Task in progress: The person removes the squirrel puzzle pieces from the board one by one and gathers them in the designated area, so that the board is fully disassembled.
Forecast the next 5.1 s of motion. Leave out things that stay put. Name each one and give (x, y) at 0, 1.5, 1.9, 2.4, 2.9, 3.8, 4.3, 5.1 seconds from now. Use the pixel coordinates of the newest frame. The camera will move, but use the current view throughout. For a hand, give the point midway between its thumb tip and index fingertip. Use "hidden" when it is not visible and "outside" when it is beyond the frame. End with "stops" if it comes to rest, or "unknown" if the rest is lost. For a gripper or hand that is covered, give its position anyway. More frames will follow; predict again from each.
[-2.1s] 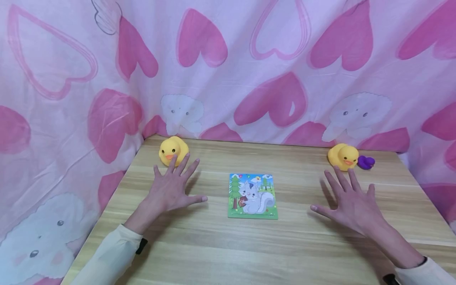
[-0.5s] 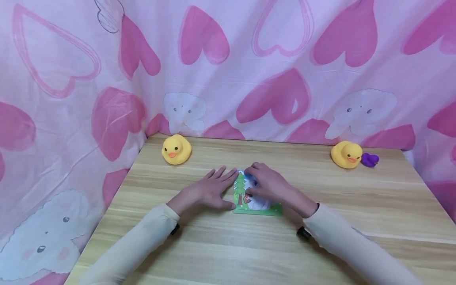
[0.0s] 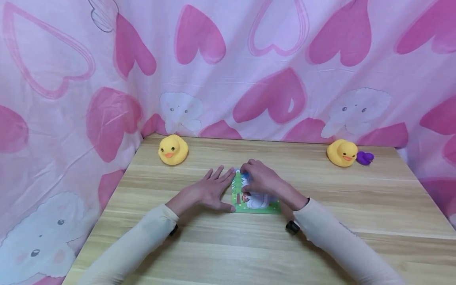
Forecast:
puzzle piece with treetop and rainbow: (242, 177) (242, 178) (262, 177) (292, 180) (290, 180) (293, 178) stops
right hand: (242, 183) (244, 178) (266, 177) (294, 181) (290, 179) (254, 182) stops

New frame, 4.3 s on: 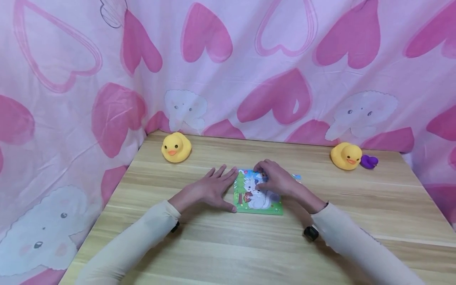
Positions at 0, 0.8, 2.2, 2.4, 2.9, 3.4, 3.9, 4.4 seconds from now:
puzzle piece with blue sky and ear tips: (258, 177) (258, 177) (313, 183) (311, 182) hidden hidden hidden hidden
right hand: (256, 180) (258, 179) (316, 184) (312, 181) (278, 182) (270, 181) stops

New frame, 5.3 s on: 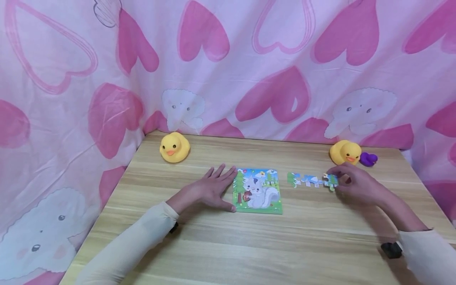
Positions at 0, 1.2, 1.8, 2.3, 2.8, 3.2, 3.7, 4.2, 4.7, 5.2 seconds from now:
puzzle piece with tree and squirrel cheek: (245, 190) (245, 190) (245, 190) (245, 189) (244, 187) (244, 186) (256, 183) (290, 193) (297, 198) (297, 198)
right hand: (335, 183) (275, 181) (246, 189) (245, 190) (243, 190) (243, 190) (256, 185) (289, 196) (297, 201) (297, 201)

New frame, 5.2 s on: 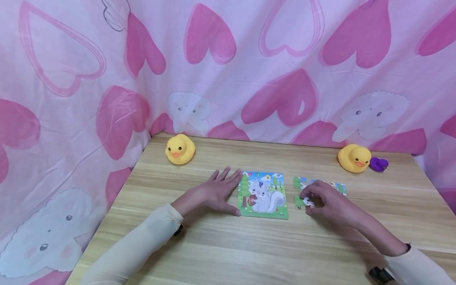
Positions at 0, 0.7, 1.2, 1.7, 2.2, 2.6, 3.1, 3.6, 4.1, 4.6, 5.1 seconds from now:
puzzle piece with white squirrel face: (263, 194) (263, 194) (263, 194) (263, 192) (266, 192) (298, 196) (322, 204) stops
right hand: (304, 206) (266, 196) (264, 190) (263, 192) (269, 190) (301, 194) (326, 203) (326, 206) (320, 200) (282, 196) (275, 197)

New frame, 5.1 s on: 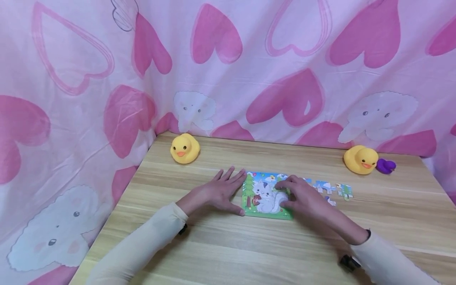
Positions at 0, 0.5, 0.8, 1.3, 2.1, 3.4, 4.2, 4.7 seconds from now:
puzzle piece with white squirrel tail: (281, 196) (279, 195) (280, 195) (314, 196) (351, 212) stops
right hand: (279, 198) (280, 197) (281, 197) (318, 196) (356, 214) (268, 207) (255, 203) (255, 204)

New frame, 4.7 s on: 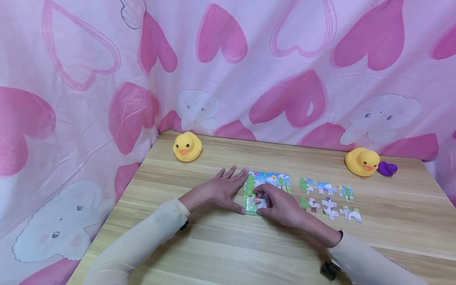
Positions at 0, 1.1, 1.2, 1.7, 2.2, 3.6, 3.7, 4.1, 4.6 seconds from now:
puzzle piece with trunk and acorn: (253, 204) (254, 202) (255, 201) (292, 211) (313, 228) (313, 234) stops
right hand: (256, 203) (256, 203) (257, 203) (295, 213) (312, 229) (269, 205) stops

